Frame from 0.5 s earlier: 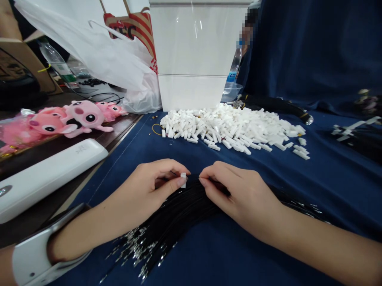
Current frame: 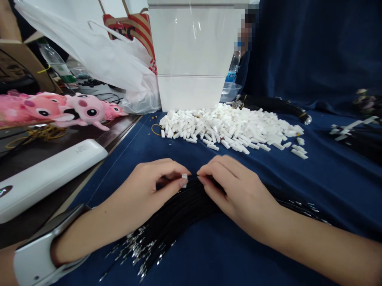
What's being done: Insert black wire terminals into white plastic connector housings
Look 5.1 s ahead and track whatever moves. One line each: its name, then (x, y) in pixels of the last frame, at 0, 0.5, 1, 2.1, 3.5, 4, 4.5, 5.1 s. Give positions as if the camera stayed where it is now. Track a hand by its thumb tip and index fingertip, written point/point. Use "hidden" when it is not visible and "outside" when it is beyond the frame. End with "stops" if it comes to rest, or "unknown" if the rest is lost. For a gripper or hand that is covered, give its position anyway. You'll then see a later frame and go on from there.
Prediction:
white plastic connector housing: (184, 180) (179, 173) (175, 169) (174, 169) (181, 178) (182, 180) (182, 181) (184, 184)
black wire with metal terminals: (195, 176) (199, 169) (195, 165) (194, 163) hidden hidden hidden hidden
black wire with metal terminals: hidden hidden (199, 168) (199, 166) (193, 175) (194, 178) (194, 180) (192, 182)
left hand: (186, 178)/(191, 182) (184, 170)/(185, 171) (180, 167)/(180, 166) (178, 167)/(180, 167) (186, 175)/(188, 178) (185, 176)/(189, 180) (186, 178)/(190, 181) (187, 181)/(193, 184)
right hand: (206, 178)/(198, 180) (194, 204)/(191, 215) (214, 168)/(211, 176) (216, 171)/(211, 176) (203, 178)/(197, 181) (204, 180)/(201, 185) (203, 181)/(201, 187) (202, 186)/(197, 190)

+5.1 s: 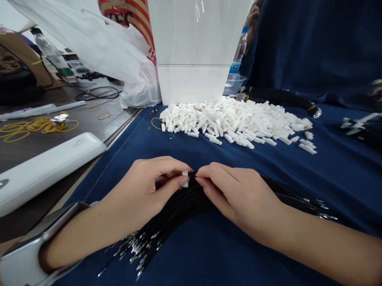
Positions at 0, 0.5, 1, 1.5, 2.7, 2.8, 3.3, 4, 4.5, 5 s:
white plastic connector housing: (185, 179) (181, 169) (178, 168) (180, 171) (183, 171) (183, 171) (183, 173) (182, 174) (178, 168) (178, 168)
black wire with metal terminals: (193, 176) (200, 168) (198, 165) (198, 167) hidden hidden hidden hidden (198, 162) (197, 162)
black wire with metal terminals: hidden hidden (195, 177) (197, 173) hidden hidden hidden hidden (198, 164) (197, 164)
left hand: (187, 176)/(194, 179) (184, 168)/(188, 169) (184, 167)/(186, 166) (184, 169)/(187, 169) (184, 171)/(188, 172) (184, 169)/(189, 171) (184, 170)/(189, 172) (186, 171)/(190, 172) (182, 166)/(185, 165) (183, 166)/(186, 166)
right hand: (204, 181)/(198, 185) (188, 213)/(186, 213) (207, 177)/(203, 185) (210, 173)/(205, 179) (192, 200)/(193, 202) (194, 198)/(196, 205) (193, 206)/(194, 211) (194, 198)/(200, 211) (216, 166)/(211, 170) (204, 187)/(204, 192)

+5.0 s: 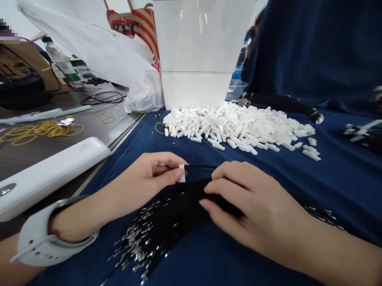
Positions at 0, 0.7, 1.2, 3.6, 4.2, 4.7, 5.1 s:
white plastic connector housing: (182, 173) (169, 162) (160, 145) hidden hidden hidden hidden
white plastic connector housing: hidden hidden hidden hidden hidden (183, 168) (177, 175)
black wire with metal terminals: (201, 166) (198, 155) (188, 128) hidden hidden hidden hidden
black wire with metal terminals: (201, 168) (198, 157) (188, 129) hidden hidden hidden hidden
black wire with metal terminals: (201, 169) (198, 158) (188, 130) hidden hidden hidden hidden
black wire with metal terminals: (201, 171) (198, 160) (188, 131) hidden hidden hidden hidden
left hand: (187, 171)/(190, 171) (177, 151)/(175, 161) (163, 137)/(162, 143) (180, 179)/(191, 154) (200, 140)/(198, 142) (185, 161)/(187, 167) (182, 168)/(184, 175)
right hand: (209, 193)/(208, 198) (226, 162)/(229, 167) (249, 123)/(254, 135) unknown

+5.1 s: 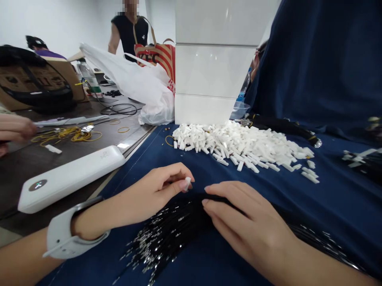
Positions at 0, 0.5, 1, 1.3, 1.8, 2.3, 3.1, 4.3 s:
white plastic connector housing: (187, 184) (187, 185) (188, 186) (188, 183) (196, 195) (188, 181) (188, 183) (192, 192)
black wire with metal terminals: hidden (208, 185) (208, 184) (207, 187) (202, 194) (208, 182) (206, 177) hidden
black wire with metal terminals: hidden hidden hidden hidden hidden hidden (209, 182) (200, 190)
left hand: (191, 178)/(192, 185) (190, 182)/(192, 186) (192, 183)/(193, 186) (191, 183)/(194, 187) (195, 193)/(201, 198) (192, 180)/(194, 182) (192, 181)/(194, 183) (193, 190)/(200, 195)
right hand: (218, 201)/(208, 209) (220, 187)/(216, 192) (220, 188)/(215, 190) (220, 189)/(214, 196) (209, 194)/(203, 200) (201, 229)/(202, 238) (224, 188)/(220, 193) (210, 191)/(206, 197)

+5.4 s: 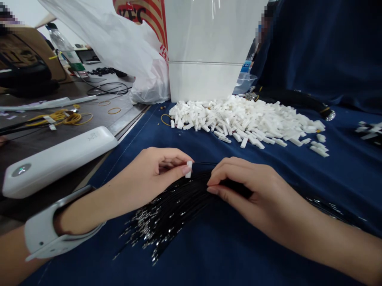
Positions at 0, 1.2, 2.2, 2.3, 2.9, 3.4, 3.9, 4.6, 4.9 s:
white plastic connector housing: (189, 169) (187, 167) (189, 174) (189, 172) (185, 162) (185, 164) (187, 167) (190, 169) (192, 169)
black wire with metal terminals: (204, 172) (209, 163) (197, 172) (198, 168) (206, 161) (204, 161) (207, 162) stops
left hand: (192, 168)/(195, 170) (192, 163)/(195, 167) (192, 171)/(198, 176) (191, 168)/(196, 172) (189, 159)/(192, 161) (190, 158)/(191, 163) (190, 162)/(193, 167) (193, 165)/(196, 171) (197, 167)/(199, 170)
right hand: (213, 189)/(208, 196) (221, 167)/(215, 172) (206, 171)/(202, 178) (210, 172)/(202, 175) (200, 223)/(202, 230) (216, 174)/(212, 182) (217, 174)/(214, 183) (215, 174)/(214, 185) (211, 177)/(209, 187)

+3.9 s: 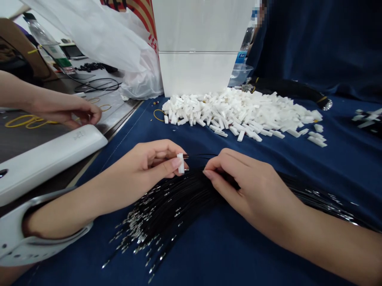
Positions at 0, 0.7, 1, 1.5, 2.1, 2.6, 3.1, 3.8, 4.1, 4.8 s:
black wire with metal terminals: hidden hidden hidden hidden (195, 175) (195, 174) (194, 176) (195, 164) (198, 164) hidden
left hand: (183, 158)/(187, 164) (187, 162)/(190, 168) (190, 163)/(193, 167) (185, 159)/(186, 161) (188, 163)/(190, 165) (187, 165)/(190, 166) (187, 165)/(190, 165) (188, 162)/(190, 164) stops
right hand: (212, 170)/(209, 180) (211, 170)/(209, 182) (206, 173)/(205, 184) (199, 201)/(200, 211) (206, 172)/(203, 179) (210, 174)/(203, 178) (212, 175)/(202, 181) (202, 184)/(196, 182) (203, 192)/(203, 203) (215, 172)/(210, 183)

